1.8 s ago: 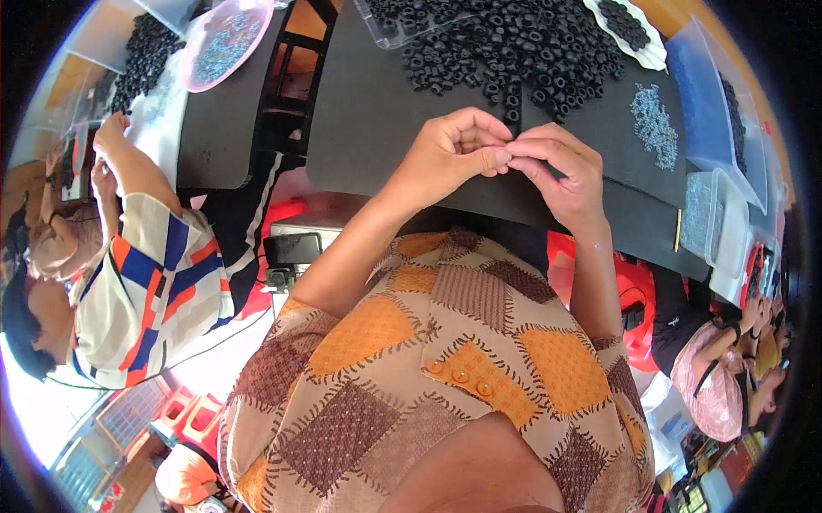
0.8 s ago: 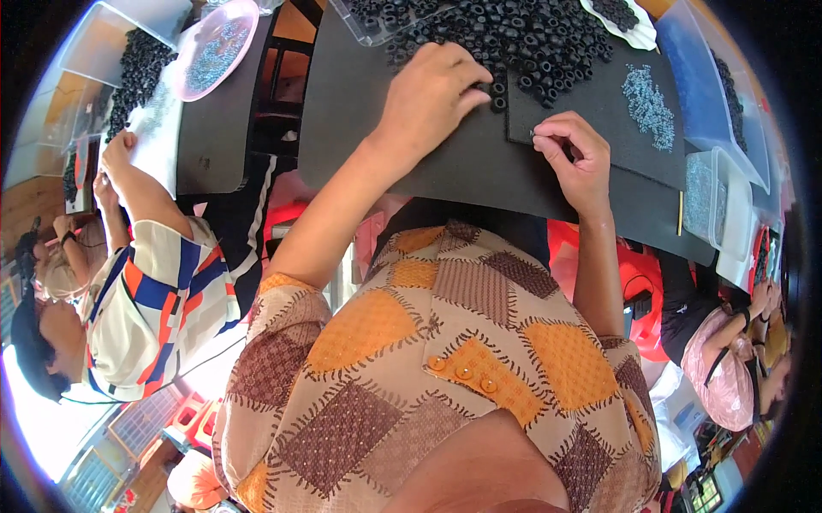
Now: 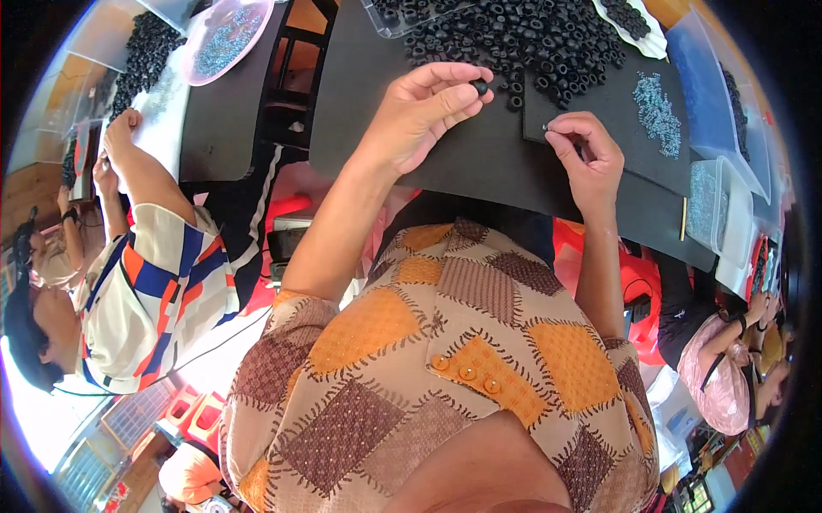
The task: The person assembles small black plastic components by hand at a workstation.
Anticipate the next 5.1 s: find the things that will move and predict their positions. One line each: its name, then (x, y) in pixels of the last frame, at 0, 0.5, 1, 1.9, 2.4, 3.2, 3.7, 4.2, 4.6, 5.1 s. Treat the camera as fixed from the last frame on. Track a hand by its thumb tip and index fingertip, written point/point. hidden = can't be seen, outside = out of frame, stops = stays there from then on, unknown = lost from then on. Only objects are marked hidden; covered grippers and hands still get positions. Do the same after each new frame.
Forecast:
small metal spring: (546, 127) (486, 108) (506, 117) (477, 117) (442, 108) (388, 97) (389, 91) (398, 96) (407, 99) (417, 104)
black plastic ring housing: (479, 87) (466, 114) (217, 71) (439, 103) (462, 133) (387, 98) (387, 93) (339, 69) (371, 84) (414, 108)
small black plastic plunger: hidden hidden hidden hidden hidden hidden hidden (452, 69) (471, 80) (473, 124)
left hand: (466, 97)/(471, 71) (468, 127)/(466, 92) (224, 71)/(199, 62) (438, 117)/(437, 86) (461, 144)/(462, 117) (381, 111)/(378, 88) (380, 107)/(381, 82) (327, 84)/(321, 41) (265, 63)/(276, 43) (401, 122)/(410, 90)
right hand: (551, 135)/(554, 127) (499, 112)/(502, 106) (515, 123)/(520, 120) (488, 117)/(489, 108) (480, 135)/(480, 129) (441, 77)/(441, 65) (452, 74)/(454, 64) (438, 76)/(444, 65) (472, 86)/(477, 75) (480, 129)/(478, 118)

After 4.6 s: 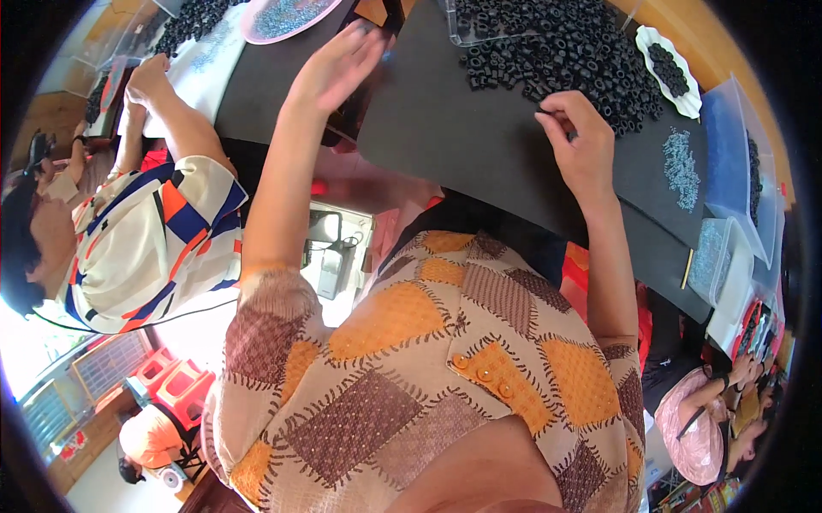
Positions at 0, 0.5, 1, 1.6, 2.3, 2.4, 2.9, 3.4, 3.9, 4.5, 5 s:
small metal spring: (490, 111) (499, 118) (527, 136) (542, 143) (543, 144) (544, 145) hidden hidden hidden hidden hidden
black plastic ring housing: (462, 88) (496, 120) (526, 138) (538, 142) (540, 143) (541, 145) (545, 154) (543, 161) (523, 156) (506, 153) (508, 150)
small black plastic plunger: (542, 110) (539, 148) (565, 145) (568, 152) (557, 148) (554, 152) (555, 159) (551, 166) (529, 162) hidden hidden
left hand: (354, 39)/(364, 24) (482, 129)/(495, 104) (518, 146)/(528, 125) (529, 149)/(540, 128) (531, 148)/(540, 130) (532, 150)/(541, 132) (539, 161)/(546, 144) (538, 167)/(547, 152) (517, 160)/(523, 147) (507, 158)/(511, 135) (506, 155)/(509, 138)
right hand: (541, 115)/(549, 107) (543, 153)/(544, 144) (566, 151)/(567, 140) (568, 161)/(571, 144) (557, 159)/(564, 147) (554, 162)/(561, 149) (558, 167)/(562, 159) (549, 172)/(558, 161) (529, 167)/(538, 155) (511, 163)/(517, 144) (518, 152)/(520, 148)

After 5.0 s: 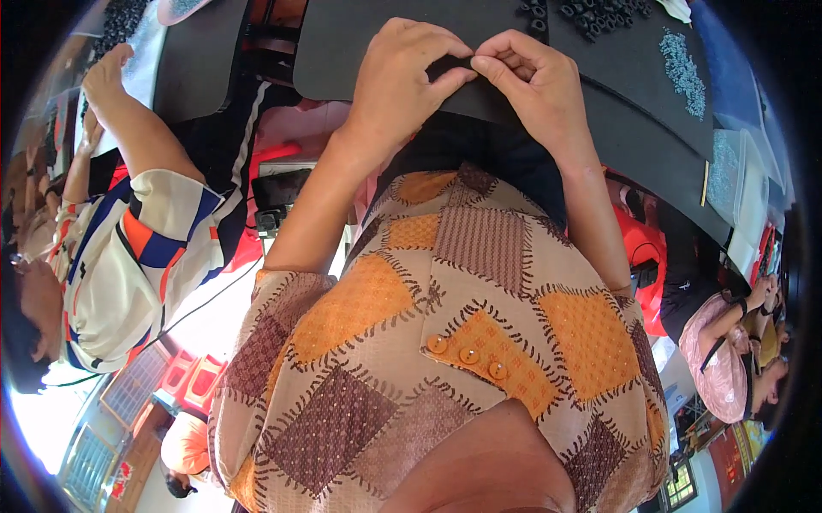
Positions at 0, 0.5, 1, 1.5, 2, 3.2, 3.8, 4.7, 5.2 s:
black plastic ring housing: (465, 63) (477, 68) (477, 70) (465, 67) (472, 68) (501, 73) (480, 61) hidden hidden
left hand: (465, 69)/(463, 49) (475, 75)/(469, 58) (473, 78)/(468, 64) (470, 76)/(463, 61) (467, 75)/(462, 61) (494, 80)/(490, 65) (466, 63)/(476, 63) (428, 44)/(453, 35) (466, 43)/(516, 77)
right hand: (478, 63)/(481, 58) (595, 37)/(568, 49) (556, 12)/(561, 55) (477, 67)/(481, 62) (615, 75)/(613, 97) (647, 79)/(631, 65) (469, 70)/(477, 51) (582, 52)/(584, 13) (456, 163)/(431, 142)

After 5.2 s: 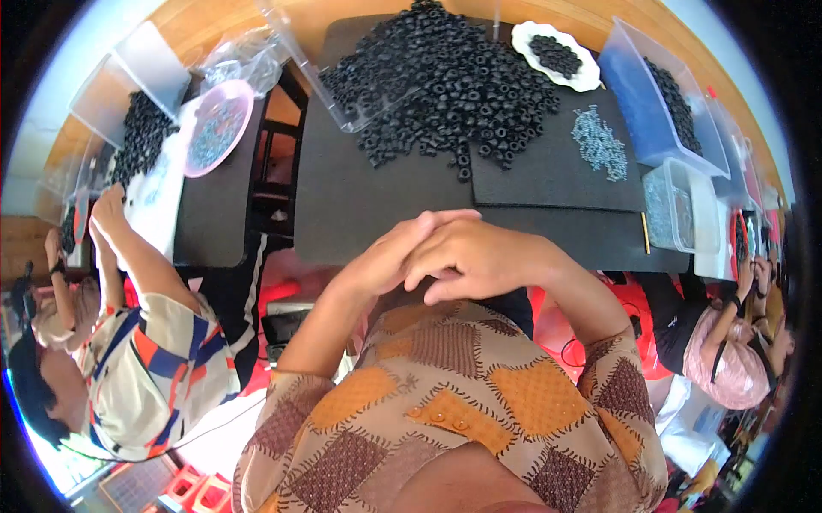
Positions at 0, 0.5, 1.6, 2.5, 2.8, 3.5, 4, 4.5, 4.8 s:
pile of black plastic parts: (443, 90) (443, 90) (448, 94) (444, 102) (444, 103) (452, 97) (450, 103) (440, 130) (440, 130)
left hand: (426, 205)/(469, 217) (439, 125)/(443, 114) (442, 24)/(428, 13) (474, 71)/(465, 59) (483, 86)/(480, 72) (433, 53)/(422, 49) (426, 39)/(387, 17) (451, 268)/(459, 208) (431, 294)/(453, 244)
right hand: (432, 298)/(412, 285) (517, 211)/(512, 198) (521, 173)/(521, 168) (520, 168)/(519, 163) stops

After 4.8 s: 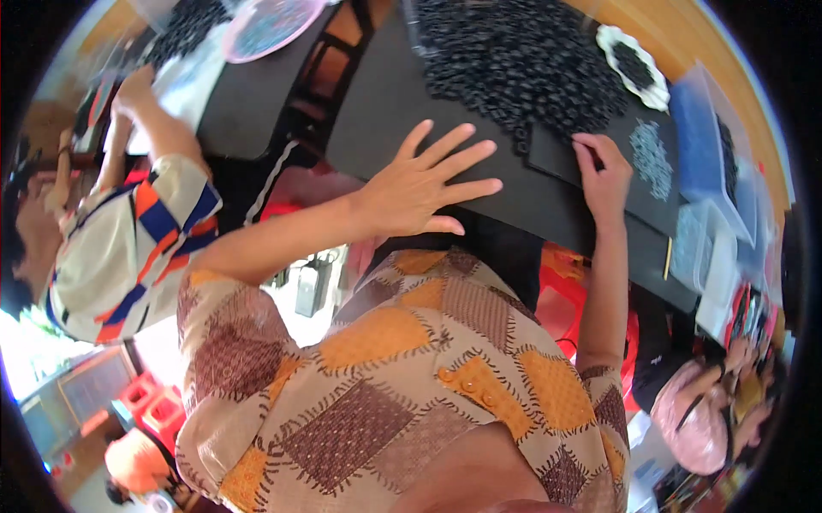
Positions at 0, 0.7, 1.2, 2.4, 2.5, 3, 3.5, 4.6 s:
black plastic ring housing: hidden hidden (492, 161) (481, 130) (485, 136) (494, 153) (483, 128) (479, 137)
small metal spring: hidden hidden hidden hidden hidden (511, 162) (507, 142) (483, 137)
left hand: (459, 235)/(500, 190) (497, 177)/(505, 158) (488, 171)/(495, 152) (472, 136)/(482, 115) (477, 144)/(483, 119) (491, 164)/(493, 138) (467, 125)/(481, 110) (463, 136)/(473, 121)
right hand: (584, 146)/(583, 139) (524, 163)/(534, 149) (530, 177)/(536, 164) (637, 162)/(634, 151) (619, 155)/(617, 147) (521, 168)/(524, 163) (514, 150)/(519, 142) (493, 147)/(496, 137)

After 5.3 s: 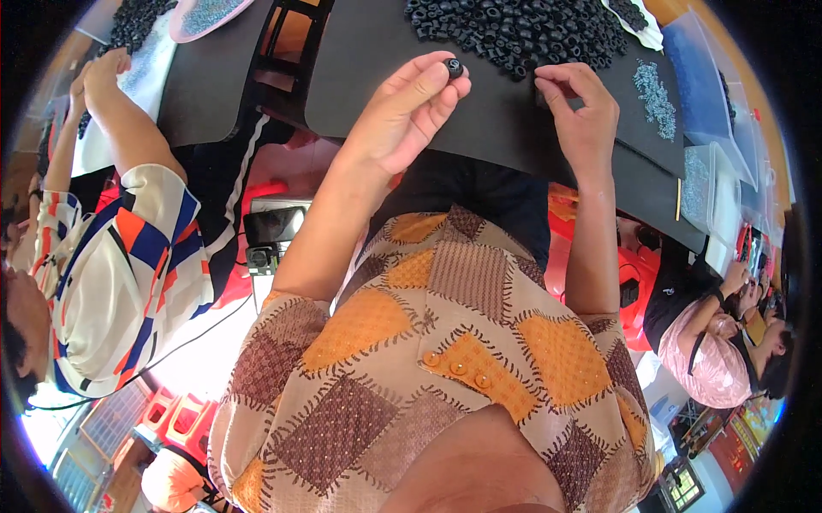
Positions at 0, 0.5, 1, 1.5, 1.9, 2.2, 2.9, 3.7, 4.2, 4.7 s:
black plastic ring housing: (453, 68) (451, 64) (478, 81) (486, 91) (484, 99) (478, 100) (476, 99) (470, 102) (473, 115) (469, 114)
small metal spring: (455, 65) (452, 60) (483, 80) hidden hidden hidden hidden hidden hidden hidden
small black plastic plunger: hidden (506, 63) (511, 82) (501, 94) (494, 104) (489, 108) (488, 105) hidden hidden hidden
left hand: (435, 71)/(450, 59) (431, 70)/(444, 51) (459, 88)/(470, 66) (481, 104)/(487, 75) (480, 106)/(488, 90) (472, 109)/(479, 90) (472, 109)/(481, 88) (465, 111)/(470, 91) (466, 120)/(472, 105) (465, 122)/(472, 106)
right hand: (540, 81)/(541, 73) (509, 67)/(512, 55) (515, 91)/(513, 73) (504, 105)/(509, 89) (494, 113)/(499, 103) (494, 116)/(497, 105) (491, 113)/(493, 102) (474, 112)/(484, 103) (482, 117)/(482, 100) (479, 120)/(474, 97)

